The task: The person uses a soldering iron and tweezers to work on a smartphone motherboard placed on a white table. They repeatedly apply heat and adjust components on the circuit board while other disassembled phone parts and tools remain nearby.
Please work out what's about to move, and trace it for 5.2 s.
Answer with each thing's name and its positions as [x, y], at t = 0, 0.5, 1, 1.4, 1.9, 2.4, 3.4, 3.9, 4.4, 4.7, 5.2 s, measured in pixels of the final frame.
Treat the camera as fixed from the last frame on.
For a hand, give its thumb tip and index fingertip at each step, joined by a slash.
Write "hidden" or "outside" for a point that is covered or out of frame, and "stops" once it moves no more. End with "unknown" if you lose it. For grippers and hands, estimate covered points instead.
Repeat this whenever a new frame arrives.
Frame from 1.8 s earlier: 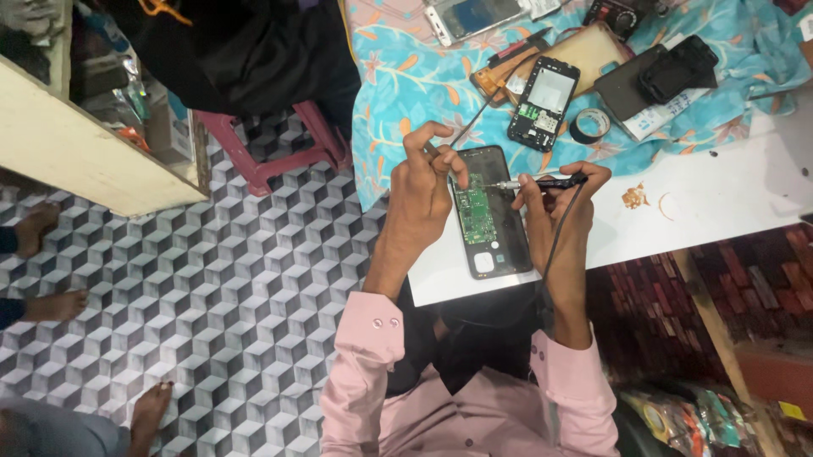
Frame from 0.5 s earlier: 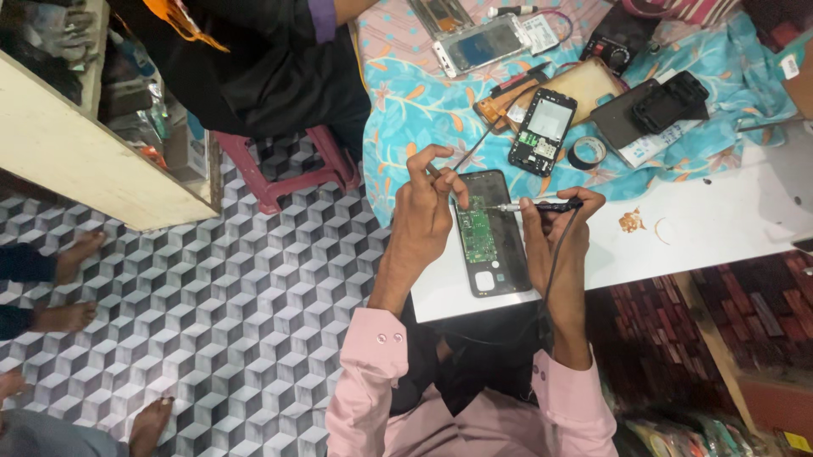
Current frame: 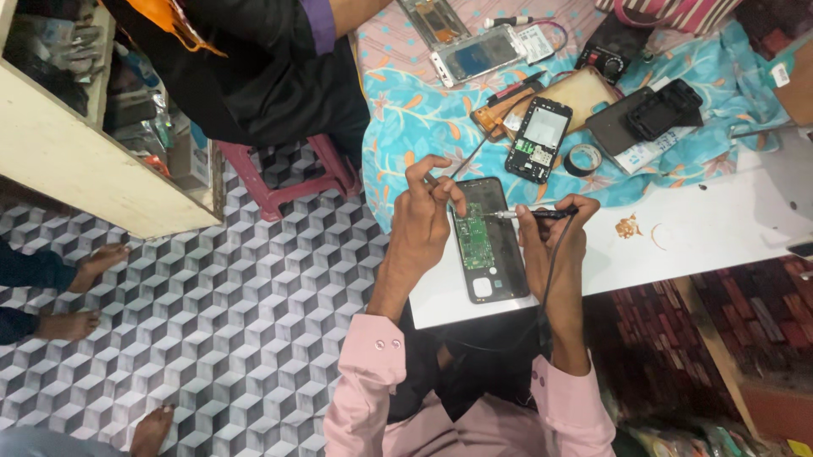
black corded soldering iron: [531, 213] [567, 216] [603, 212] [592, 222] [595, 219] [573, 222] [532, 214] stops
right hand: [521, 209]/[559, 211] [550, 204]/[580, 208] [609, 209]/[626, 204] [606, 206]/[622, 215] [602, 204]/[618, 206] [566, 212]/[597, 208] [525, 204]/[558, 201] stops

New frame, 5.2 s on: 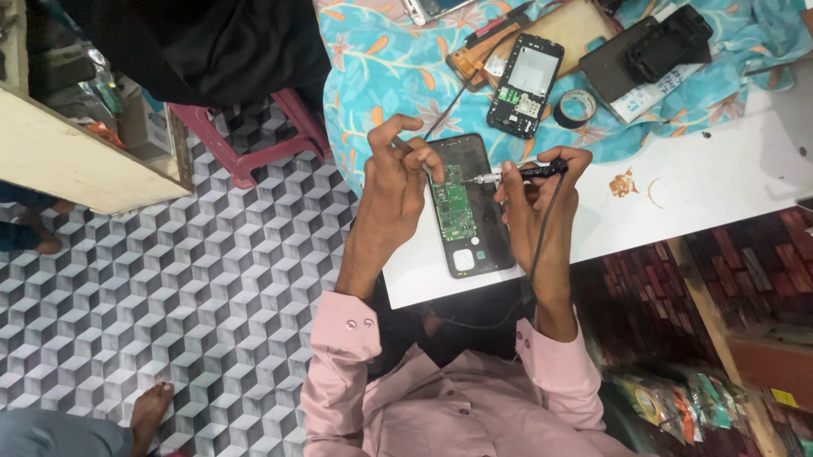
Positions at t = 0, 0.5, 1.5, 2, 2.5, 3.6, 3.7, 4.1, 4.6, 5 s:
right hand: [507, 161]/[542, 159] [509, 163]/[541, 160] [496, 165]/[529, 161] [507, 164]/[553, 115] [504, 168]/[528, 144] [505, 167]/[536, 163] [505, 167]/[538, 168] [519, 163]/[527, 135] [513, 167]/[500, 170] [550, 164]/[548, 166]

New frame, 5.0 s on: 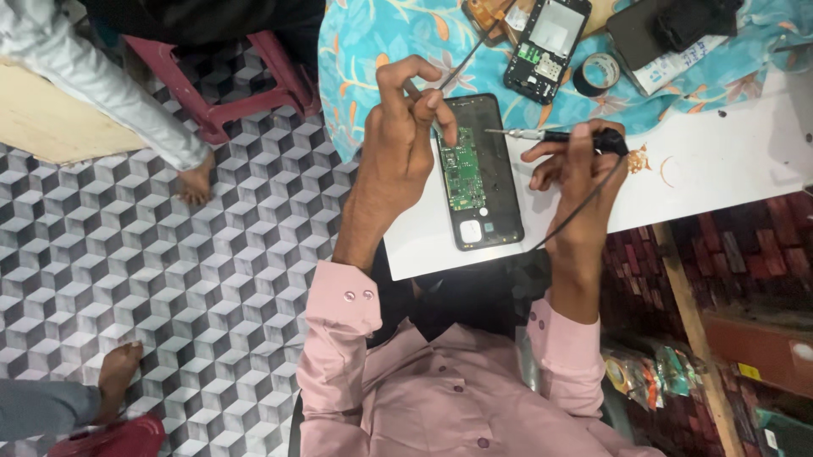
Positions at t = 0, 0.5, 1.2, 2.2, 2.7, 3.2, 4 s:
black corded soldering iron: [555, 136] [532, 142] [531, 144] [533, 139] stops
right hand: [584, 126]/[577, 130] [556, 126]/[551, 138] [530, 131]/[559, 130] [534, 126]/[558, 131] stops

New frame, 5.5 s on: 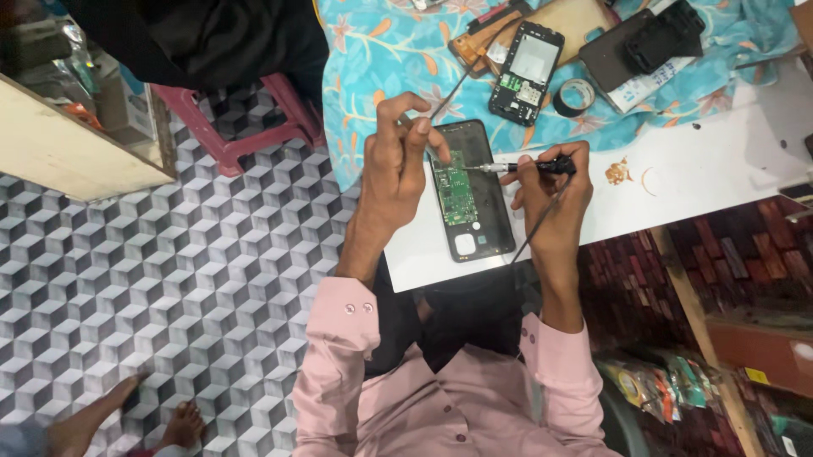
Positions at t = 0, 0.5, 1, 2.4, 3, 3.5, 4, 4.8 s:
left hand: [423, 118]/[424, 106] [415, 111]/[423, 110] [412, 113]/[417, 104] [425, 124]/[419, 104] [425, 121]/[416, 106] [420, 119]/[410, 110] [419, 121]/[407, 114] [419, 122]/[406, 116]

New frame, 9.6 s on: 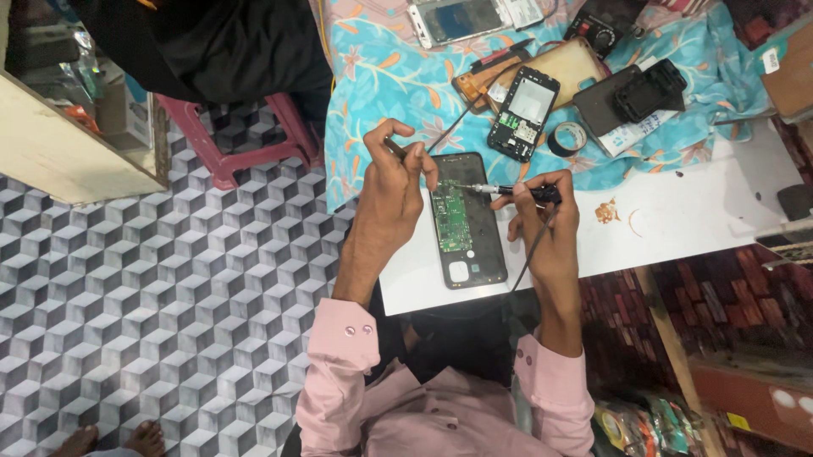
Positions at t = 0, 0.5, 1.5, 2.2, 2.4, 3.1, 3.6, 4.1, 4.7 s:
black corded soldering iron: [508, 190] [506, 191] [509, 186] [512, 191] [508, 191] [505, 189] [507, 170] [520, 180] [522, 185]
right hand: [519, 183]/[527, 188] [517, 183]/[525, 189] [522, 176]/[532, 183] [521, 186]/[532, 190] [517, 185]/[530, 190] [510, 178]/[527, 186] [482, 166]/[515, 147] [537, 164]/[544, 168] [533, 169]/[551, 168]

